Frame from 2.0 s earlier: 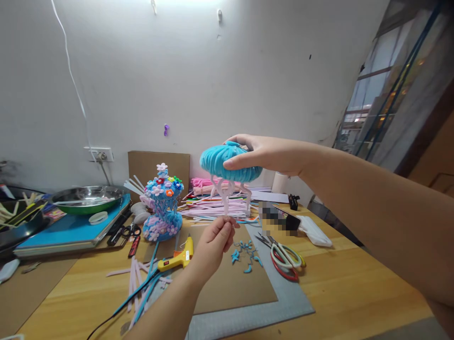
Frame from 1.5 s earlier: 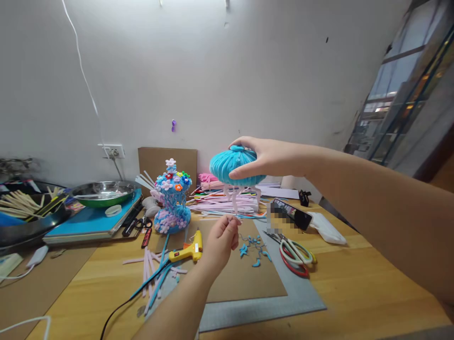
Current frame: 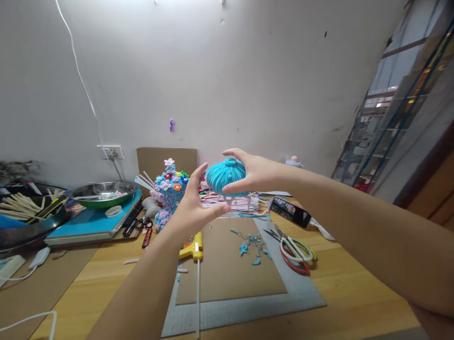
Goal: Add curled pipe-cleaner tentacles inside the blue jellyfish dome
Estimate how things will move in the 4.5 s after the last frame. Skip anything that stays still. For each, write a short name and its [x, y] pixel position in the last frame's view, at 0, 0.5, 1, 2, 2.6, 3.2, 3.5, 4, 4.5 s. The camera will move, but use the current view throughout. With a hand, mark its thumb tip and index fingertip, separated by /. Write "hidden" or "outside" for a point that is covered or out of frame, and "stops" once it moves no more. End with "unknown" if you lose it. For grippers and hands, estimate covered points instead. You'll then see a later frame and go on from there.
blue pipe-cleaner jellyfish dome with pink tentacles: [228, 178] [229, 203] [218, 177] [218, 172] [222, 176] [218, 177] [215, 176] [224, 196] [239, 214]
left hand: [228, 205]/[209, 166] [233, 219]/[223, 186] [208, 186]/[212, 164] [205, 176]/[214, 159] [223, 185]/[211, 160] [223, 188]/[210, 163] [219, 185]/[207, 164] [222, 211]/[217, 175] [206, 206]/[211, 178]
right hand: [222, 192]/[222, 154] [234, 200]/[228, 176] [243, 188]/[238, 192] [240, 197]/[239, 202] [228, 207]/[221, 205] [233, 199]/[229, 207] [231, 207]/[226, 215] [256, 204]/[252, 200] [242, 229]/[247, 194]

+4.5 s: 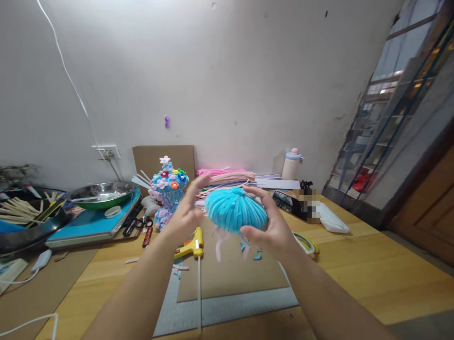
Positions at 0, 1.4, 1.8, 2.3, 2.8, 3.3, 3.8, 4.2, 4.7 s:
blue pipe-cleaner jellyfish dome with pink tentacles: [236, 211] [247, 166] [248, 165] [249, 175] [249, 174] [247, 169] [251, 166] [256, 163] [248, 170]
left hand: [200, 204]/[207, 174] [221, 200]/[226, 212] [223, 212]/[226, 236] [236, 215]/[232, 212] [224, 199]/[222, 199] [227, 203]/[225, 209] [246, 218]/[245, 221] [238, 223]/[242, 221] [238, 224]/[243, 224]
right hand: [239, 227]/[245, 190] [282, 162]/[258, 151] [281, 166]/[261, 144] [299, 169]/[258, 148] [290, 169]/[255, 153] [288, 159]/[254, 153] [288, 161]/[258, 150] [297, 159]/[266, 149] [286, 166]/[260, 151]

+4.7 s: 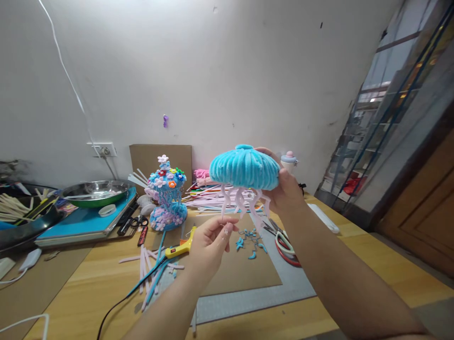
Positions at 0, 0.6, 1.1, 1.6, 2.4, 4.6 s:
blue pipe-cleaner jellyfish dome with pink tentacles: [245, 170] [231, 183] [220, 198] [219, 237] [221, 262] hidden
left hand: [235, 222]/[239, 223] [204, 201]/[204, 169] [215, 213]/[221, 177] [212, 231]/[217, 232] [212, 242]/[218, 237] unknown
right hand: [281, 167]/[257, 152] [258, 184]/[244, 163] [241, 189]/[224, 176] [239, 218]/[225, 224] [231, 233]/[232, 237] [232, 226]/[229, 226]

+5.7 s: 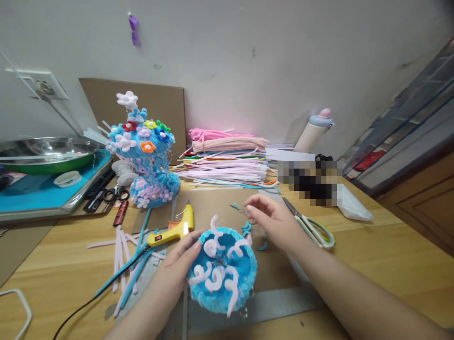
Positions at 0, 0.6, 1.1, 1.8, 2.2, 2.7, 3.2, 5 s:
right hand: [245, 208]/[244, 211] [246, 252]/[246, 256] [249, 252]/[250, 259] [245, 250]/[248, 255] [254, 231]/[251, 236] [253, 255]/[247, 265] [249, 273]/[244, 278] unknown

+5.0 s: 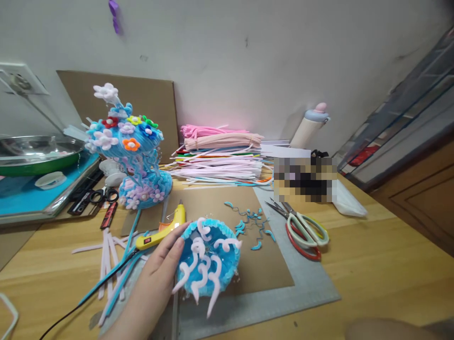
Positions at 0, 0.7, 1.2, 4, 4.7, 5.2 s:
blue pipe-cleaner jellyfish dome with pink tentacles: [208, 257] [194, 249] [203, 271] [215, 256] [219, 264] [221, 264]
left hand: [187, 234]/[190, 225] [171, 224]/[173, 219] [189, 230]/[193, 227] unknown

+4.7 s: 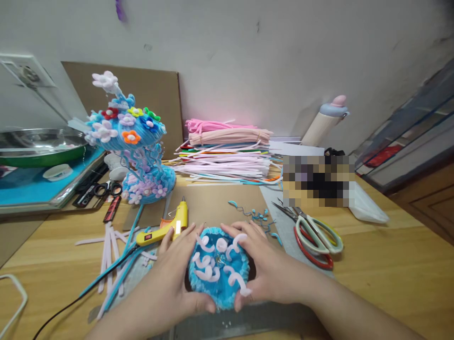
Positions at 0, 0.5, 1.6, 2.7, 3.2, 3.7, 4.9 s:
blue pipe-cleaner jellyfish dome with pink tentacles: [219, 267] [221, 267] [220, 266] [219, 269] [215, 268] [217, 261] [227, 275]
small blue pipe-cleaner charm on a bead string: [233, 203] [233, 203] [233, 203] [233, 203] [233, 203] hidden outside
left hand: [215, 307]/[207, 230] [220, 311]/[209, 232] [211, 294]/[211, 234] [220, 304]/[218, 235] [211, 314]/[207, 232] [213, 305]/[207, 225] [213, 299]/[219, 297]
right hand: [232, 314]/[218, 228] [227, 313]/[219, 231] [223, 311]/[218, 234] [226, 314]/[212, 234] [257, 235]/[245, 202] [234, 193]/[234, 187] unknown

